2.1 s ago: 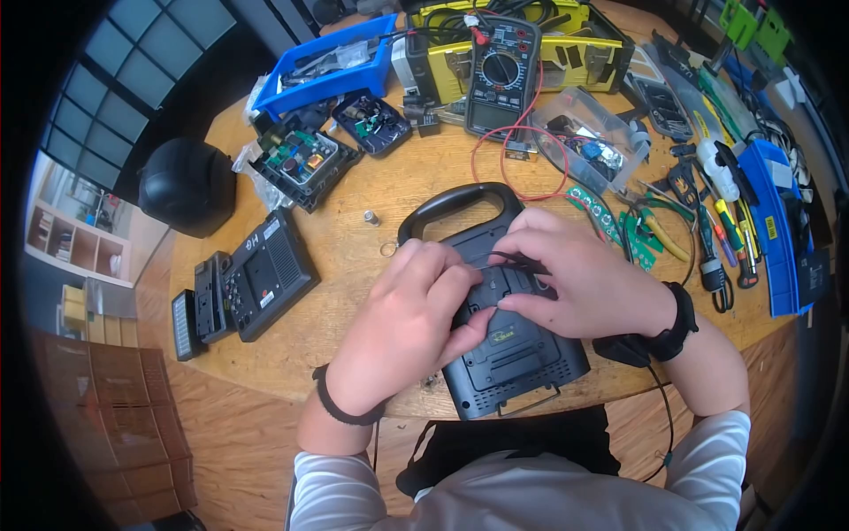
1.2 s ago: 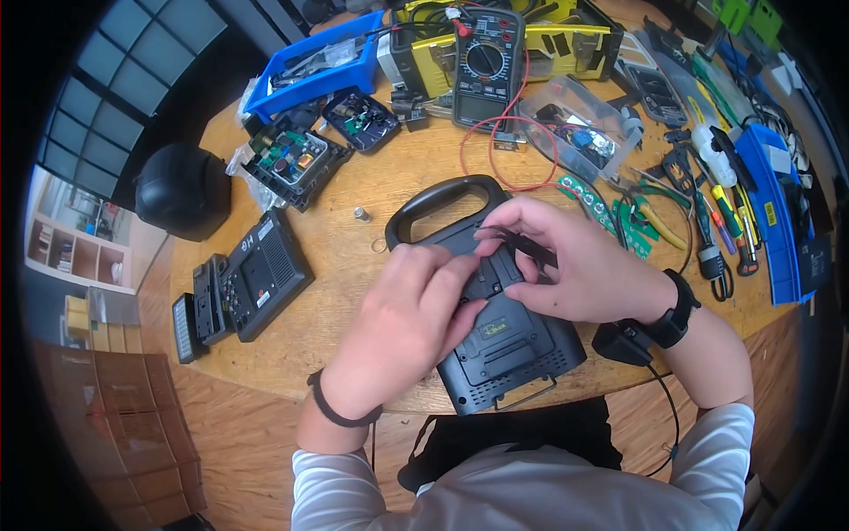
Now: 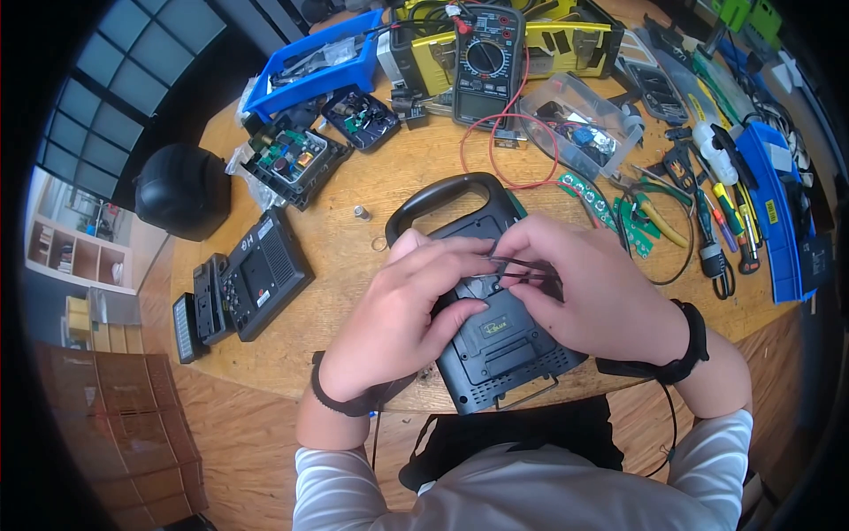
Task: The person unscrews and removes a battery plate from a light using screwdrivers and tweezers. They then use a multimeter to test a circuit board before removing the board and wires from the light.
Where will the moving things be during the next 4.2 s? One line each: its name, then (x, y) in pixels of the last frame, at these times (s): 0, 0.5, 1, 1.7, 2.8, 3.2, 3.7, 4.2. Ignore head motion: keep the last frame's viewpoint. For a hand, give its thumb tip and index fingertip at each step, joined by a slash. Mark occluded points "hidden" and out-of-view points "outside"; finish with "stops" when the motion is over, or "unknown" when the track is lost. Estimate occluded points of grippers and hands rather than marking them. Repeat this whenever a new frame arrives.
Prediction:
black tweezers: (533, 271) (522, 278) (568, 269) (576, 226) (560, 229) hidden hidden hidden
green and yellow screwdriver: (517, 206) (517, 206) (517, 206) (517, 206) (592, 136) (546, 173) (535, 172) (535, 182)
left hand: (477, 305)/(489, 270) (477, 305)/(487, 269) (484, 305)/(493, 270) (476, 312)/(484, 268) (460, 308)/(454, 270) (463, 306)/(462, 269) stops
right hand: (520, 291)/(510, 257) (519, 291)/(508, 261) (559, 283)/(553, 256) (593, 234)/(580, 213) (605, 190)/(583, 53) (523, 229)/(553, 72) (514, 220)/(556, 66) (520, 230)/(532, 87)

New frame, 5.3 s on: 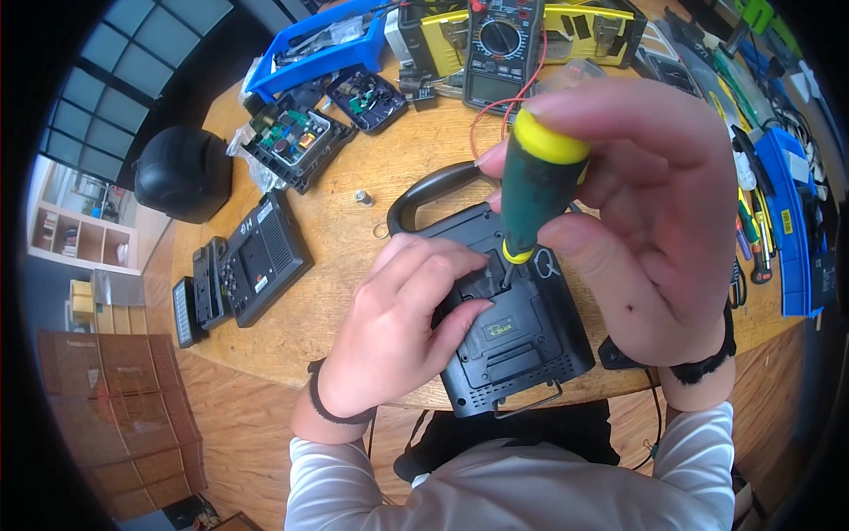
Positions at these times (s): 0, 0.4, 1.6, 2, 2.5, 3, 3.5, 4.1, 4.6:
green and yellow screwdriver: (536, 195) (531, 197) (499, 215) (476, 235) (504, 213) hidden hidden hidden hidden
right hand: (549, 224)/(572, 85) (549, 228)/(567, 89) (508, 268)/(520, 87) (496, 297)/(488, 134) (521, 262)/(518, 104) unknown

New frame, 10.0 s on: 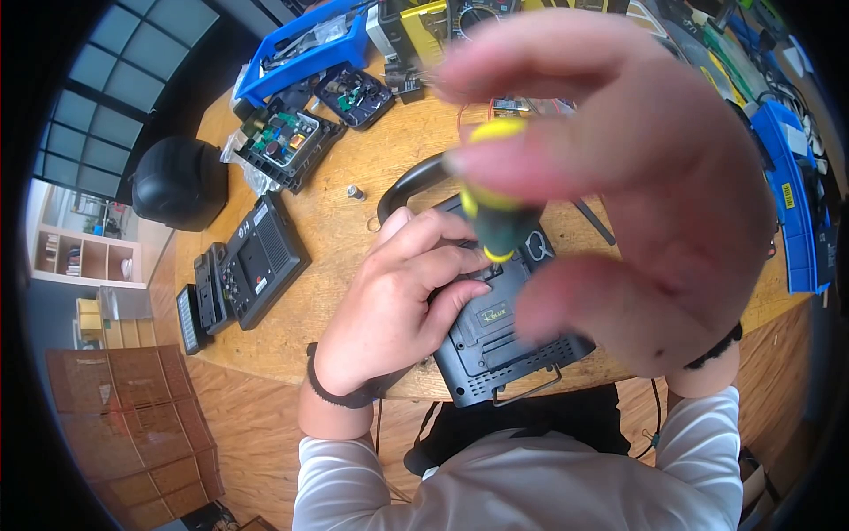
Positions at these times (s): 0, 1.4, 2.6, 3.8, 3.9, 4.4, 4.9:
left hand: (472, 293)/(482, 267) (471, 308)/(476, 267) (425, 301)/(430, 256) (450, 257)/(388, 173) (432, 255)/(386, 182) (450, 275)/(432, 227) (446, 267)/(426, 241)

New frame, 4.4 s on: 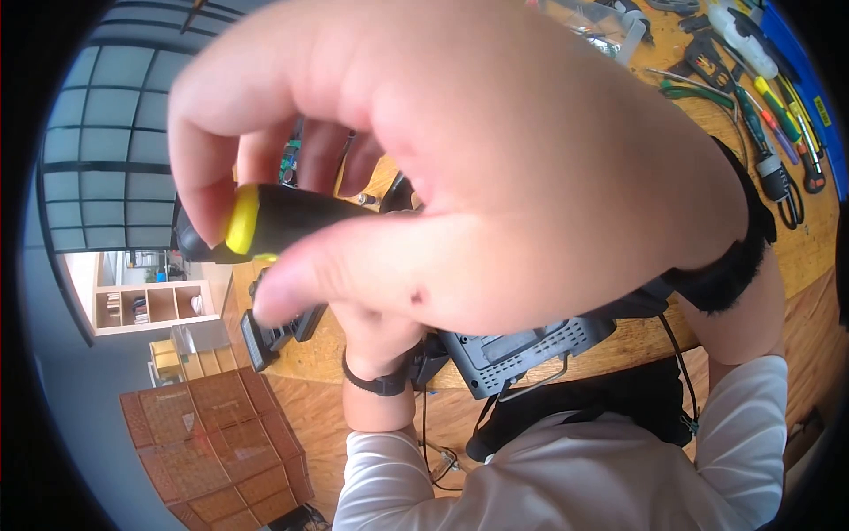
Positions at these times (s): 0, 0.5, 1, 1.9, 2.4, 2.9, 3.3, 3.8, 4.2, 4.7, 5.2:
green and yellow screwdriver: hidden hidden hidden hidden hidden hidden hidden (282, 240) (310, 237) (302, 230) (302, 222)
left hand: (435, 271)/(406, 228) (431, 264)/(410, 241) (426, 267)/(407, 246) (441, 246)/(415, 226) (436, 236)/(404, 207) (442, 244)/(407, 205) (445, 246)/(410, 197) (458, 269)/(441, 226) (446, 246)/(416, 212) (452, 259)/(434, 201) (458, 288)/(451, 246)

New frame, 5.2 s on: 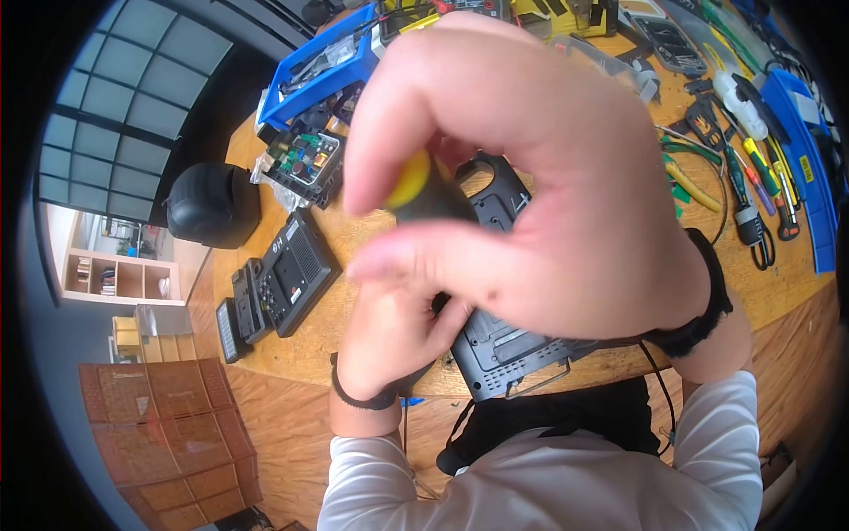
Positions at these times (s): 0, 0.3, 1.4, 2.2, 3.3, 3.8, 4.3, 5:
green and yellow screwdriver: (431, 196) (421, 208) hidden (428, 224) (375, 217) (409, 194) hidden hidden
right hand: (402, 180)/(331, 104) (391, 223)/(348, 189) unknown

